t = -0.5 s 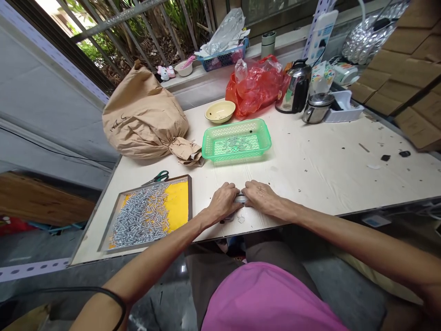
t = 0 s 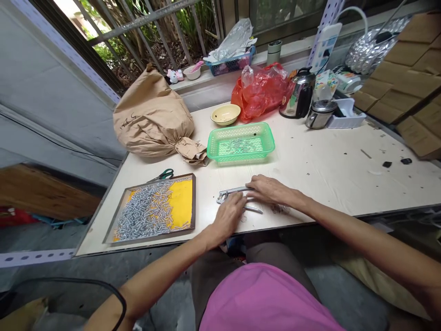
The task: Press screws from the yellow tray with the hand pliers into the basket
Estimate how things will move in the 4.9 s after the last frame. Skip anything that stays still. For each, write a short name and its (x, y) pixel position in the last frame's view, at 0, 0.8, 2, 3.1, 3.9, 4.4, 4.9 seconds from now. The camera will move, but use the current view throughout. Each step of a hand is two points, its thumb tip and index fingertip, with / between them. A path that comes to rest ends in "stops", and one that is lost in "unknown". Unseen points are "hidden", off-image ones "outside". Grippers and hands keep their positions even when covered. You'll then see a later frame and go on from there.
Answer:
silver hand press pliers: (234, 196) (230, 200) (230, 204) (232, 203) (239, 201) (243, 199) (244, 198)
small silver screw: hidden hidden (215, 206) (222, 213) hidden hidden hidden
left hand: (246, 209)/(249, 201) (180, 208)/(183, 206) (215, 206)/(214, 209) (225, 210)/(218, 219) (240, 210)/(241, 196) (246, 205)/(245, 195) (246, 203)/(245, 196)
right hand: (249, 197)/(249, 192) (219, 213)/(220, 215) (246, 208)/(245, 209) (244, 210)/(240, 184) (244, 206)/(239, 189) (246, 203)/(249, 197) (246, 202)/(249, 194)

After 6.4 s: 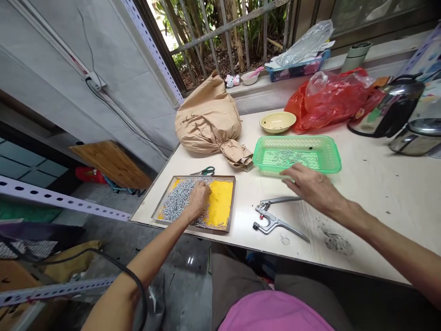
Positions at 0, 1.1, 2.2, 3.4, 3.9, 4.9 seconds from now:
silver hand press pliers: (274, 218) (275, 214) (284, 212) (273, 215) (278, 209) (271, 222)
left hand: (209, 190)/(209, 195) (266, 219)/(256, 223) (276, 221)/(280, 207) (307, 252)/(311, 236) (306, 260)/(306, 244) (206, 192)/(204, 194)
right hand: (287, 180)/(282, 177) (290, 228)/(289, 227) (288, 221)/(283, 203) (298, 202)/(299, 202) (259, 221)/(259, 226) (284, 200)/(277, 199)

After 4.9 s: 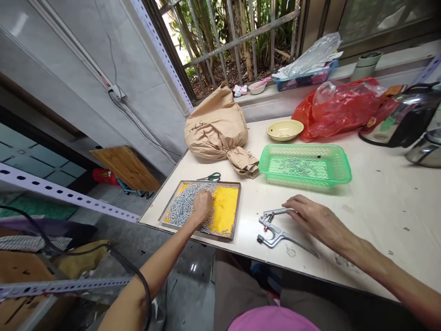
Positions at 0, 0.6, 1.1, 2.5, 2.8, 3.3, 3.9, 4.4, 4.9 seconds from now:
silver hand press pliers: (277, 231) (278, 225) (281, 222) (281, 226) (282, 226) (284, 229) (282, 233) (283, 233) (294, 233)
small silver screw: hidden (240, 201) (270, 229) (271, 235) (270, 237) (271, 241) (270, 244) hidden hidden
left hand: (212, 197)/(210, 199) (240, 204)/(238, 207) (275, 225)/(267, 231) (274, 234)/(268, 240) (270, 237)/(267, 242) (276, 240)/(268, 246) (273, 244)/(266, 249) (276, 241)/(273, 234) (291, 245)/(295, 219)
right hand: (291, 209)/(283, 207) (298, 238)/(293, 238) (302, 230)/(301, 233) (297, 203)/(293, 204) (297, 204)/(293, 206) (294, 216)/(293, 211) (295, 246)/(286, 213) (296, 242)/(287, 220) (305, 249)/(302, 226)

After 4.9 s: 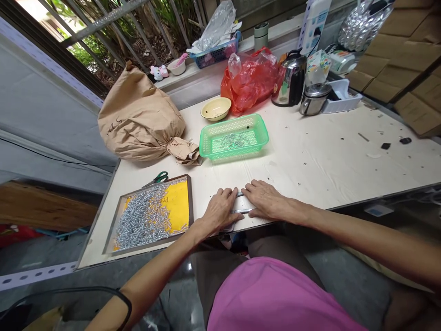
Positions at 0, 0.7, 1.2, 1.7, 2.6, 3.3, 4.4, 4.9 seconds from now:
silver hand press pliers: (240, 205) (237, 202) (223, 210) (226, 204) (223, 214) (227, 209) stops
left hand: (241, 216)/(239, 192) (239, 209)/(236, 197) (257, 226)/(258, 212) (231, 251)/(237, 244) (177, 225)/(179, 230) (222, 216)/(219, 224) (225, 219)/(220, 228) (228, 223)/(220, 232)
right hand: (250, 213)/(245, 196) (243, 208)/(242, 196) (237, 182)/(238, 183) (215, 229)/(217, 230) (232, 199)/(229, 193) (243, 210)/(245, 212) (245, 209)/(245, 212) (243, 217)/(232, 192)

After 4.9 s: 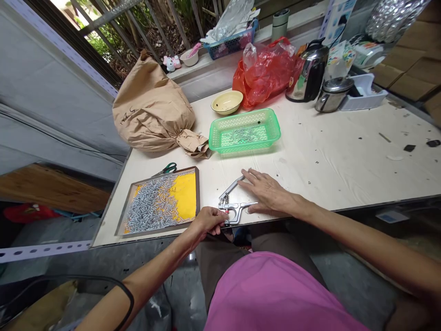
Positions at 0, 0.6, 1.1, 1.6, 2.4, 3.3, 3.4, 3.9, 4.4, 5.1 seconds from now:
silver hand press pliers: (234, 203) (234, 203) (242, 202) (246, 201) (231, 197) (227, 199) (226, 203) (226, 203) (229, 198) (230, 198)
small silver screw: hidden hidden hidden hidden hidden hidden hidden hidden (210, 200) (221, 206)
left hand: (233, 216)/(225, 223) (229, 213)/(223, 225) (241, 210)/(244, 191) (248, 208)/(246, 196) (254, 211)/(260, 204) (177, 203)/(180, 198) (166, 194)/(169, 192) (170, 189)/(174, 190) (211, 199)/(210, 203) (224, 205)/(219, 211)
right hand: (249, 211)/(239, 185) (248, 209)/(240, 190) (251, 210)/(241, 188) (255, 207)/(254, 199) (250, 179)/(252, 181) (219, 203)/(218, 206) (216, 181)/(215, 183) (234, 174)/(232, 172) (246, 204)/(243, 202) (248, 202)/(248, 203)

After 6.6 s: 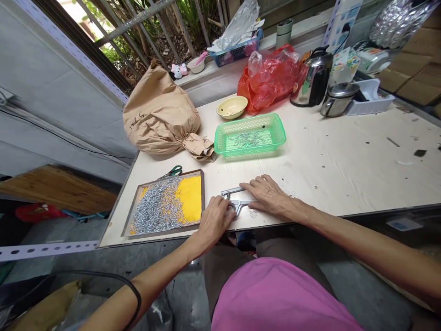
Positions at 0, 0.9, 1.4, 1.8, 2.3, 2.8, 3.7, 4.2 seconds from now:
silver hand press pliers: (236, 200) (246, 195) (233, 196) (237, 191) (230, 203) (230, 203) (233, 198) (235, 197)
small silver screw: hidden hidden hidden hidden hidden hidden (215, 196) (225, 206)
left hand: (233, 210)/(233, 205) (247, 197)/(245, 191) (265, 217)/(264, 202) (271, 236)/(270, 226) (176, 193)/(180, 193) (180, 184)/(181, 186) (215, 199)/(215, 200) (228, 204)/(226, 208)
right hand: (250, 203)/(243, 188) (252, 194)/(253, 192) (250, 175)/(251, 176) (224, 211)/(228, 212) (222, 160)/(219, 161) (243, 175)/(240, 173) (251, 203)/(250, 204) (253, 201)/(253, 204)

